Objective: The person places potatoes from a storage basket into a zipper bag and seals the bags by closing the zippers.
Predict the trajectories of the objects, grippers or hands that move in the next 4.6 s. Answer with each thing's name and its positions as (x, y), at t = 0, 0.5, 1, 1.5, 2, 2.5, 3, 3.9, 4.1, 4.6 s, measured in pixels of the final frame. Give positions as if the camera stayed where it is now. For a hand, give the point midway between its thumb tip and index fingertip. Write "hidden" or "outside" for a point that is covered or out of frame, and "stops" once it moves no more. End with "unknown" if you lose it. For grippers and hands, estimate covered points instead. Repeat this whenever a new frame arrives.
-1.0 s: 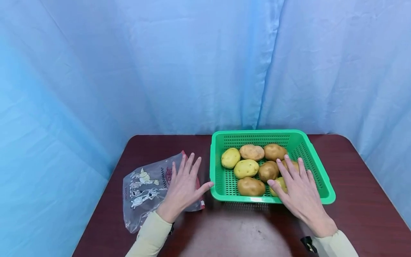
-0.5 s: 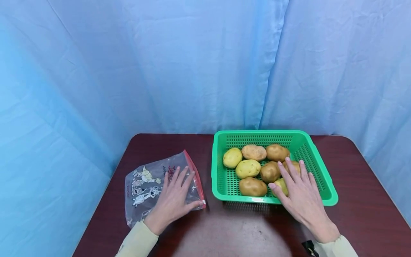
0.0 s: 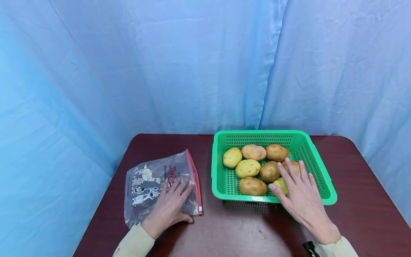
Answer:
clear printed zipper bag with red seal: (162, 187) (159, 183) (161, 172) (180, 166) (196, 168) (195, 169) (198, 173) stops
left hand: (197, 201) (194, 193) (189, 176) (202, 176) (216, 187) (220, 192) (214, 159) (217, 168) stops
right hand: (277, 173) (276, 174) (271, 171) (263, 159) (242, 151) (229, 159) (228, 166) (242, 167) (253, 165) (263, 151)

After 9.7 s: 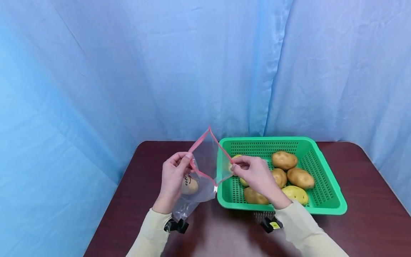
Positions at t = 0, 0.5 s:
left hand: (197, 156) (213, 165)

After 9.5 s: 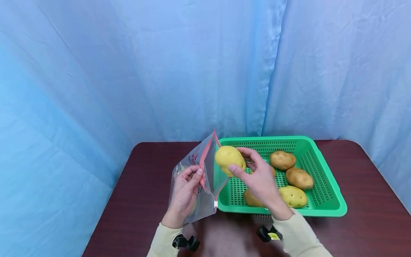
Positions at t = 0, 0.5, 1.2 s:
yellow potato with dark spots: (230, 161) (215, 165) (197, 178)
left hand: (205, 170) (205, 166) (189, 158)
right hand: (236, 157) (219, 164) (225, 159)

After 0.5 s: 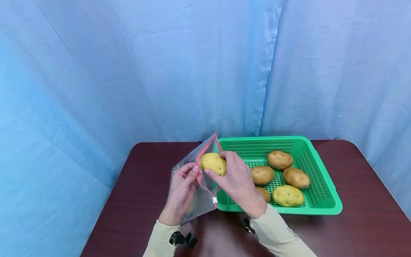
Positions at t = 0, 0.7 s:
yellow potato with dark spots: (213, 165) (195, 178)
left hand: (203, 166) (187, 158)

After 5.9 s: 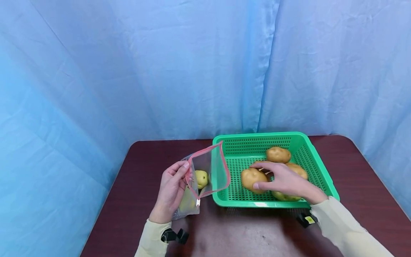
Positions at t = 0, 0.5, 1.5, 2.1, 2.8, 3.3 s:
clear printed zipper bag with red seal: (198, 181) (198, 181) (198, 181) (196, 181) (190, 181) (193, 176)
oblong brown potato: (255, 181) (254, 177) (222, 167) (205, 173) (186, 171) (189, 171)
left hand: (193, 164) (193, 164) (194, 163) (192, 160) (179, 156) (177, 156)
right hand: (254, 176) (254, 171) (228, 162) (207, 169) (222, 167) (217, 162)

